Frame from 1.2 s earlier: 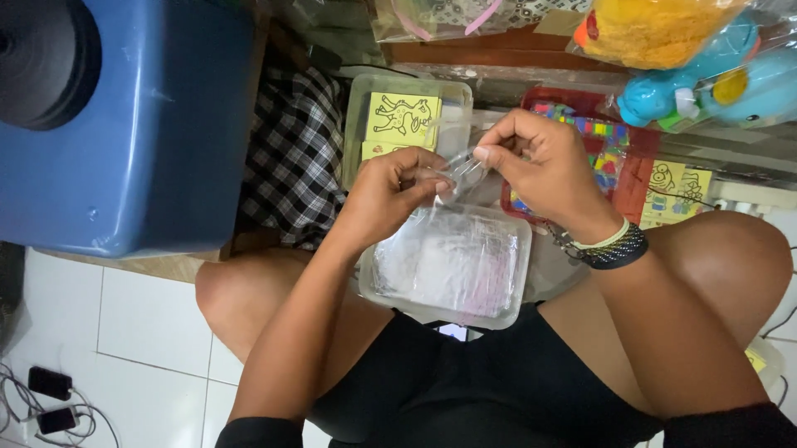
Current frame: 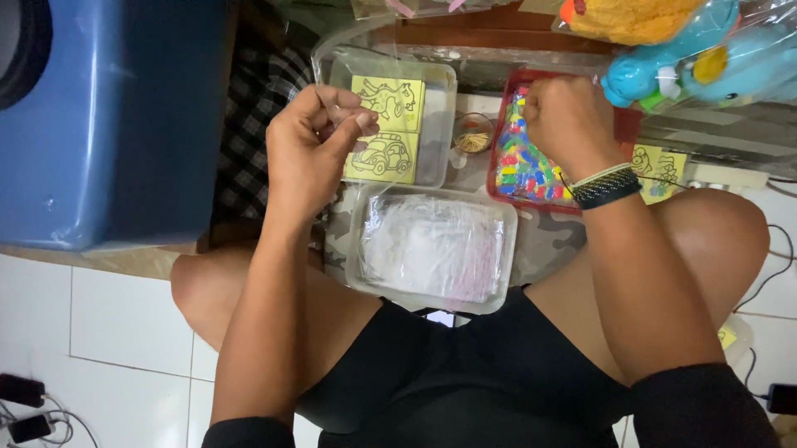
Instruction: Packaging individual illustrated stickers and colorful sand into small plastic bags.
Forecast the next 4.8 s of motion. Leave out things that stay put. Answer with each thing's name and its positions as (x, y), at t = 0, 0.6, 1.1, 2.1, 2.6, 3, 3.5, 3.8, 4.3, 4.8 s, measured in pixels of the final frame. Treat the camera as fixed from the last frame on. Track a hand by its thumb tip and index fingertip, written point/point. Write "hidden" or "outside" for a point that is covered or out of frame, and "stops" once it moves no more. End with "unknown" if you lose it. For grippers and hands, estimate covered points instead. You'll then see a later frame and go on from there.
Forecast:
small clear plastic bag: (349, 75) (329, 62) (317, 45) (442, 145) (439, 163) (425, 178) (418, 183) (415, 181) (429, 165) (419, 183)
yellow deer sticker card: (390, 101) (390, 101) (384, 94) (527, 29) (475, 63) (446, 111) (420, 168) (417, 172) (430, 159) (418, 173)
left hand: (367, 119)/(358, 110) (333, 106)/(326, 88) (320, 92)/(313, 76) (413, 160)/(418, 140) (420, 169)/(429, 143) (413, 158)/(419, 143) (413, 156)/(418, 140) (412, 152)/(417, 130) (420, 164)/(422, 142) (408, 181)/(403, 180)
right hand: (533, 111)/(533, 108) (402, 126)/(402, 96) (391, 107)/(409, 106) (576, 20)/outside (517, 65)/outside (484, 88)/(487, 56) (462, 149)/(451, 124) (454, 147)/(448, 130) (459, 121)/(458, 122) (546, 111)/(540, 96)

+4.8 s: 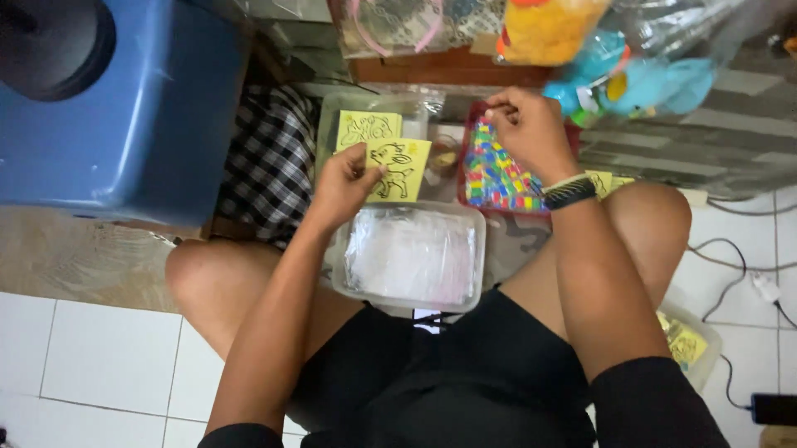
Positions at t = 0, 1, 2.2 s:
small clear plastic bag: (396, 174) (402, 183) (417, 190)
yellow deer sticker card: (396, 169) (402, 180) (418, 186)
strip of colorful sand packets: hidden (506, 128) (446, 158)
left hand: (387, 172)/(382, 171) (391, 183)/(388, 169) (403, 193)/(403, 178)
right hand: (495, 119)/(489, 107) (521, 132)/(522, 123) (465, 155)/(460, 141)

